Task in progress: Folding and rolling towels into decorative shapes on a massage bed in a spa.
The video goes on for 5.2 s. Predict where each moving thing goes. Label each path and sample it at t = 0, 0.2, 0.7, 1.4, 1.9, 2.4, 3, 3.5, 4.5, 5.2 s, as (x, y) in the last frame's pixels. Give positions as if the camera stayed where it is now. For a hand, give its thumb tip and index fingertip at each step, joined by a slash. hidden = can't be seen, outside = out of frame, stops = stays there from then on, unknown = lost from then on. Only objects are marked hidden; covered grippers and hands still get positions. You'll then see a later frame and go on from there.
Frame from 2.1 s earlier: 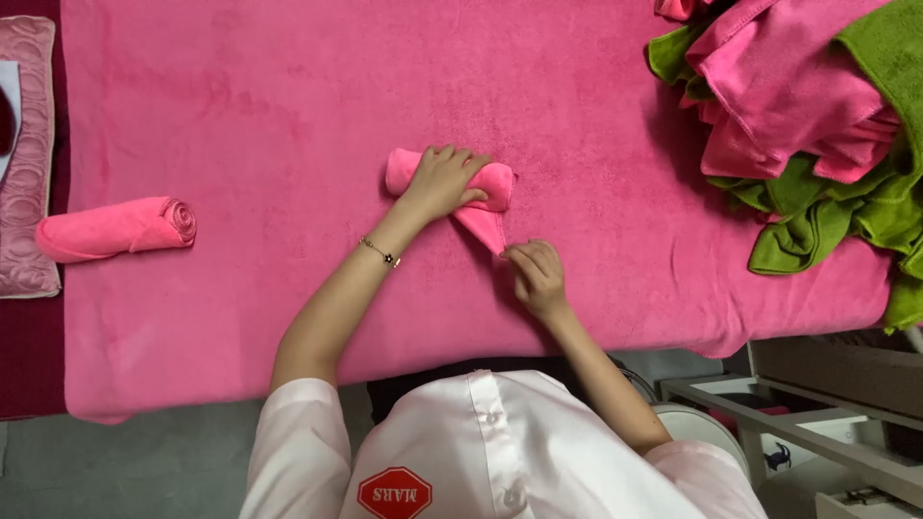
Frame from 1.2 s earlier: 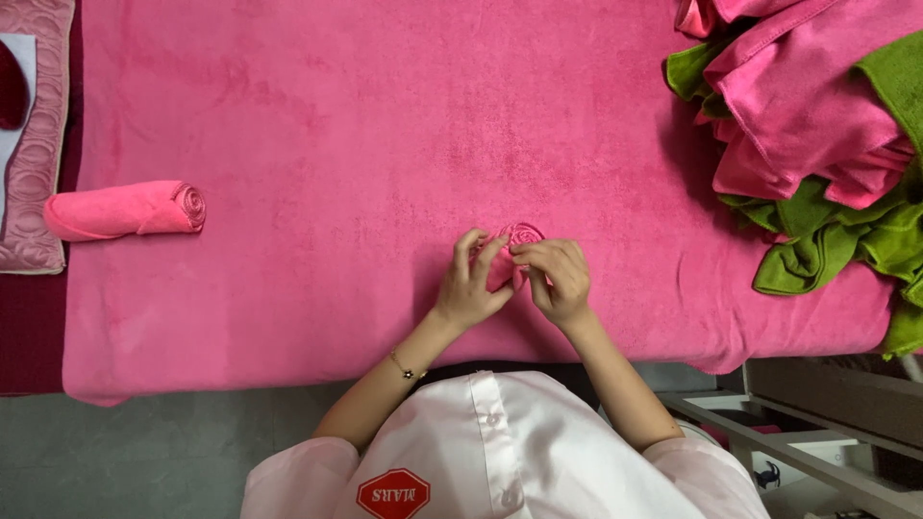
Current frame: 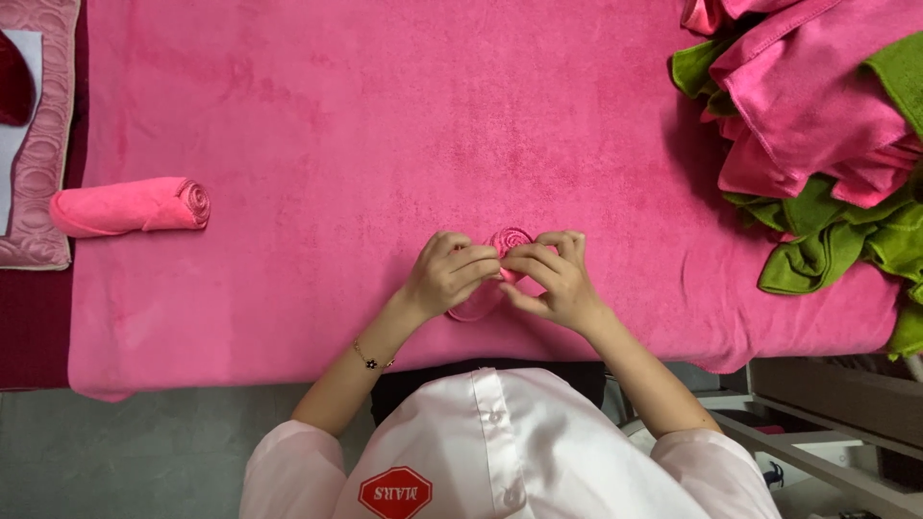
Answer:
pink rolled towel: (490, 274) (489, 274) (487, 272) (489, 274) (486, 274) (481, 279) (484, 283) (489, 284) (484, 227) (480, 237)
left hand: (499, 268)/(500, 261) (502, 268)/(505, 259) (502, 267)/(505, 252) (504, 268)/(503, 259) (501, 274)/(496, 258) (492, 277)/(478, 274) (497, 292)/(509, 257) (507, 289)/(489, 256) (542, 240)/(511, 184) (483, 235)/(464, 218)
right hand: (501, 280)/(504, 266) (503, 275)/(504, 265) (504, 269)/(507, 262) (508, 268)/(522, 260) (506, 278)/(513, 266) (499, 284)/(508, 272) (506, 296)/(530, 289) (514, 302)/(525, 285) (524, 245)/(518, 184) (491, 225)/(485, 201)

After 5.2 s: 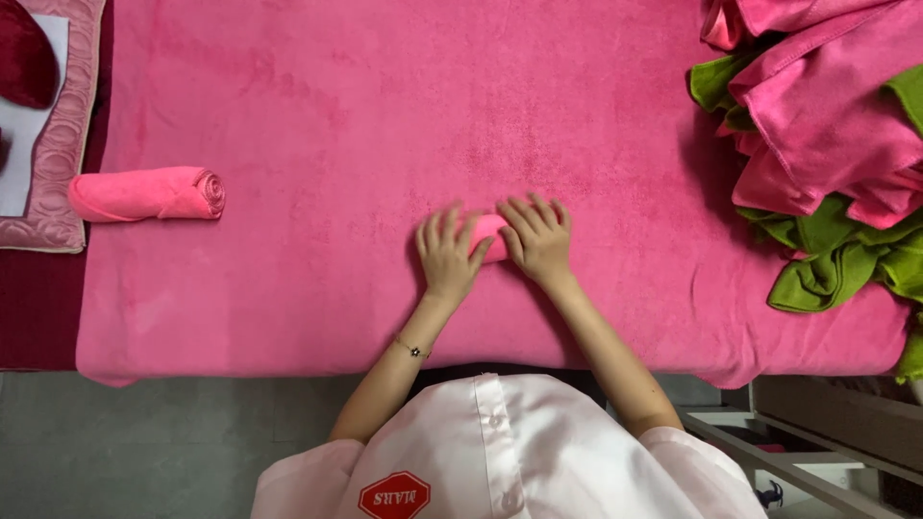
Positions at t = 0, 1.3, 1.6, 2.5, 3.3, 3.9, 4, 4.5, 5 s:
pink rolled towel: (490, 238) (508, 204) (510, 203) (508, 210) (481, 275) (118, 266) (98, 268) (134, 219) (109, 210)
coral pink rolled towel: (147, 193) (147, 193) (147, 193) (147, 193) (147, 193) (147, 193) (147, 193) (139, 177) (116, 165)
left hand: (494, 237)/(475, 218) (472, 187)/(449, 173) (475, 185)/(456, 178) (475, 202)/(455, 185) (500, 259)/(469, 271) (133, 242)/(120, 273) (102, 241)/(81, 281) (144, 210)/(92, 240) (190, 144)/(148, 134)
right hand: (502, 226)/(496, 203) (547, 188)/(564, 171) (556, 180)/(565, 163) (576, 189)/(565, 172) (530, 300)/(529, 286) (533, 284)/(538, 265) (526, 286)/(531, 267) (524, 287)/(527, 270) (517, 282)/(517, 269)

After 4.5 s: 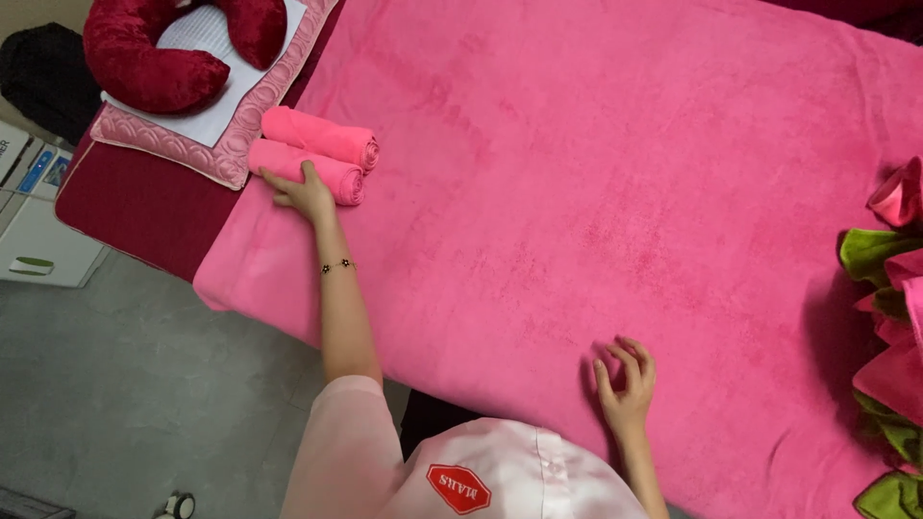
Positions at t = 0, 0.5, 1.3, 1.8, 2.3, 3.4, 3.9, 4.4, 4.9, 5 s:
green towel: outside outside outside hidden hidden (621, 351) (577, 415) outside (650, 157) (647, 166)
left hand: (303, 161)/(256, 170) (365, 125)/(337, 105) (429, 169)/(412, 147) (558, 231)/(562, 203) (739, 360)/(791, 290) (573, 277)/(576, 252) (497, 384)/(512, 368) outside (487, 237)/(508, 234) (483, 245)/(500, 243)
right hand: (599, 359)/(608, 344) (593, 351)/(598, 339) outside unknown

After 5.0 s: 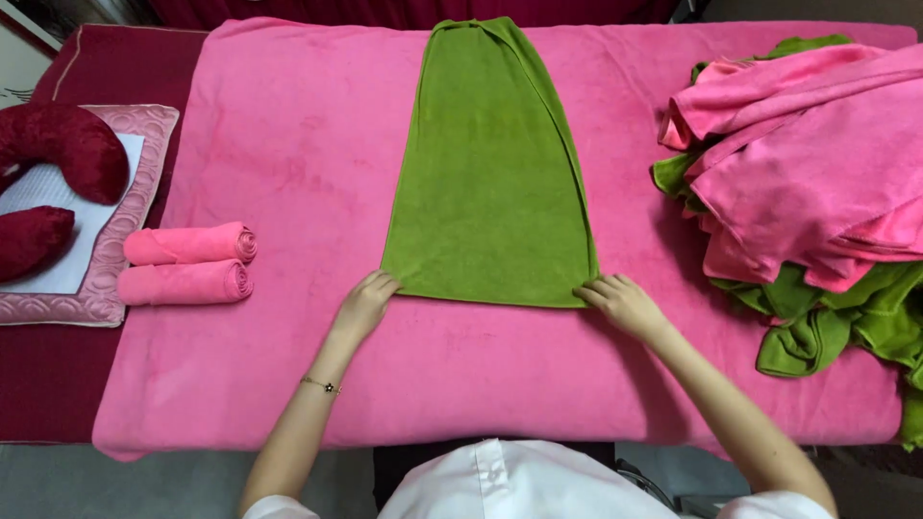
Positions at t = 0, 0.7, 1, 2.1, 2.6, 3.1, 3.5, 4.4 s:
green towel: (490, 176) (495, 221) (499, 234) (495, 207) (499, 197) (495, 177) (496, 167) (495, 140)
left hand: (389, 292)/(403, 284) (381, 386)/(403, 370) (388, 412)/(404, 393) (480, 267)/(449, 238) (481, 270)/(449, 240) (483, 270)/(450, 230) (484, 270)/(450, 230) (488, 263)/(455, 225)
right hand: (594, 294)/(579, 290) (617, 380)/(600, 365) (618, 409)/(606, 384) (528, 208)/(531, 181) (568, 109)/(582, 94) (525, 73)/(536, 81) (495, 60)/(500, 71) (400, 80)/(404, 62)

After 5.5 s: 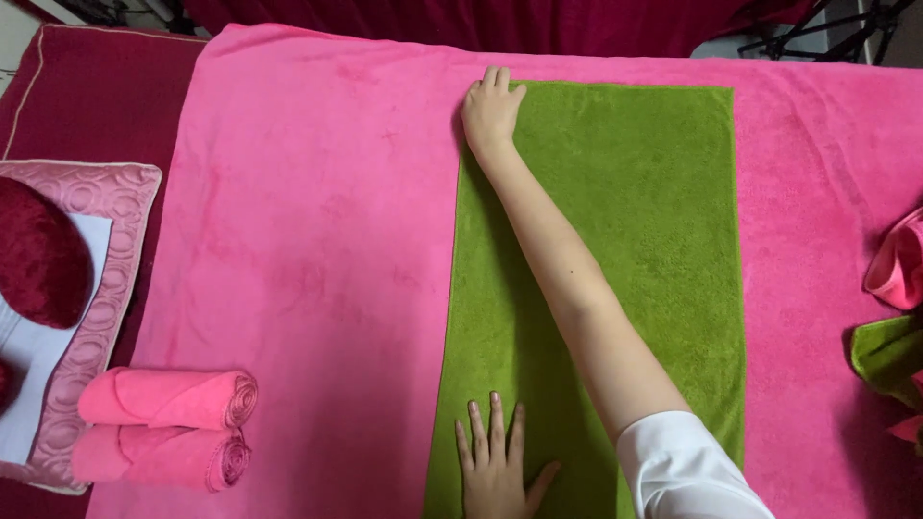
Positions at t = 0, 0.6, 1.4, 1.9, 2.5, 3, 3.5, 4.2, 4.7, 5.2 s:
green towel: (598, 288) (582, 304) (588, 350) (586, 367) (594, 394) (600, 400) (596, 401) (599, 401) (596, 391) (604, 422)
left hand: (559, 463)/(518, 404) (556, 468)/(514, 409) (532, 407)/(499, 362) (470, 425)/(429, 385) outside/(461, 478) outside outside outside/(428, 498) outside outside
right hand: (475, 92)/(485, 91) (623, 119)/(647, 84) (644, 331)/(654, 296) (703, 443)/(732, 408) outside outside outside outside outside outside

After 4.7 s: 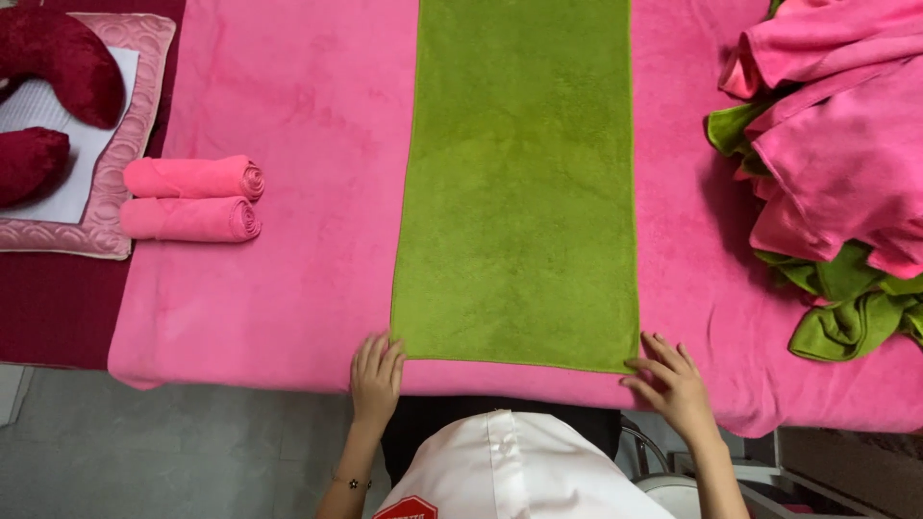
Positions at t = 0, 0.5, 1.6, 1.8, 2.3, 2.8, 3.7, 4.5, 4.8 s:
green towel: (519, 151) (519, 150) (512, 92) (511, 94) (511, 108) (517, 116) (507, 121) stops
left hand: (403, 355)/(397, 335) (401, 363)/(397, 354) (398, 356)/(394, 362) (391, 359)/(380, 357) (457, 291)/(414, 258) (465, 249)/(432, 214) (462, 194)/(425, 167) (401, 333)/(350, 309) (406, 361)/(392, 342)
right hand: (622, 385)/(625, 357) (611, 244)/(610, 238) (408, 125)/(417, 124) (412, 129)/(421, 105) (530, 206)/(542, 168) (535, 200)/(542, 162) (504, 214)/(510, 178) (568, 191)/(583, 155) (602, 192)/(592, 169)

